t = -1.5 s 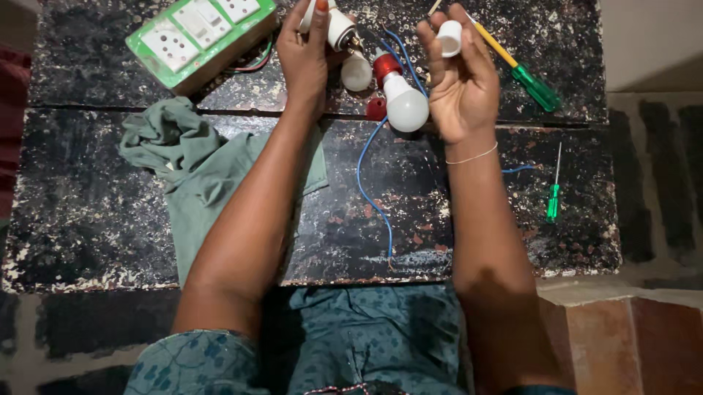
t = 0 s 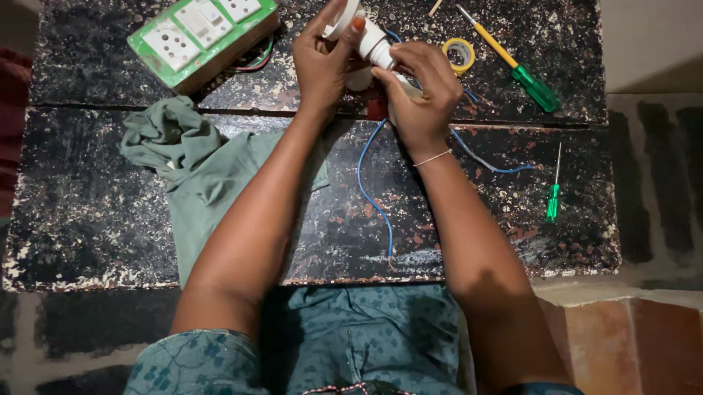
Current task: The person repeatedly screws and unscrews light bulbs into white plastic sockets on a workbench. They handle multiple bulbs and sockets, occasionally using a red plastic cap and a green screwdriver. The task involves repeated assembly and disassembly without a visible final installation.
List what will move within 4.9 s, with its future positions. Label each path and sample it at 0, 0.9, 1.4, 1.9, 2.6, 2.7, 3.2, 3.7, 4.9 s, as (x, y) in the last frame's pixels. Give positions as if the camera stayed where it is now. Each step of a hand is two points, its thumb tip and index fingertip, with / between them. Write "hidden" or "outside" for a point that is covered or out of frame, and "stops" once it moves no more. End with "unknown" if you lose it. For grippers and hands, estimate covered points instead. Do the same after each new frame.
white plastic bulb holder: (358, 29) (363, 27) (362, 28) (349, 22) (309, 19) (314, 18) (338, 21) (356, 28) (360, 27)
white threaded socket ring: (382, 56) (391, 51) (391, 59) (426, 41) (462, 60) (456, 56) (451, 38) (395, 61) (390, 49)
left hand: (358, 24)/outside (364, 26)/(354, 4) (364, 28)/(349, 2) (339, 15)/(333, 7) (293, 5)/(296, 10) (298, 6)/(301, 6) (329, 11)/(330, 5) (352, 21)/(351, 11) (362, 29)/(353, 15)
right hand: (375, 70)/(393, 51) (379, 64)/(398, 41) (376, 67)/(402, 37) (411, 45)/(435, 32) (463, 58)/(463, 55) (451, 64)/(461, 56) (444, 45)/(458, 49) (385, 70)/(399, 49) (383, 59)/(398, 40)

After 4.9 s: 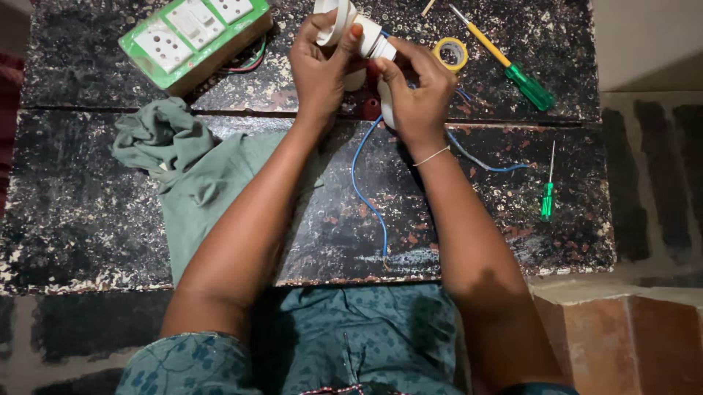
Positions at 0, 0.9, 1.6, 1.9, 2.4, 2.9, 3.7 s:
white plastic bulb holder: (354, 29) (360, 28) (358, 28) (358, 28) (338, 13) outside outside
white threaded socket ring: (383, 50) (394, 51) (393, 51) (393, 50) (372, 36) (315, 16) (307, 10)
large white bulb with red socket: (387, 101) (387, 101) (387, 101) (387, 101) (387, 101) (397, 89) (390, 74)
left hand: (356, 31)/(347, 16) (367, 36)/outside (363, 38)/outside (360, 37)/outside (333, 16)/outside outside outside
right hand: (377, 61)/(392, 42) (389, 54)/(399, 36) (382, 59)/(398, 43) (384, 60)/(403, 42) (389, 57)/(419, 21) (388, 97)/(399, 74) (404, 70)/(398, 44)

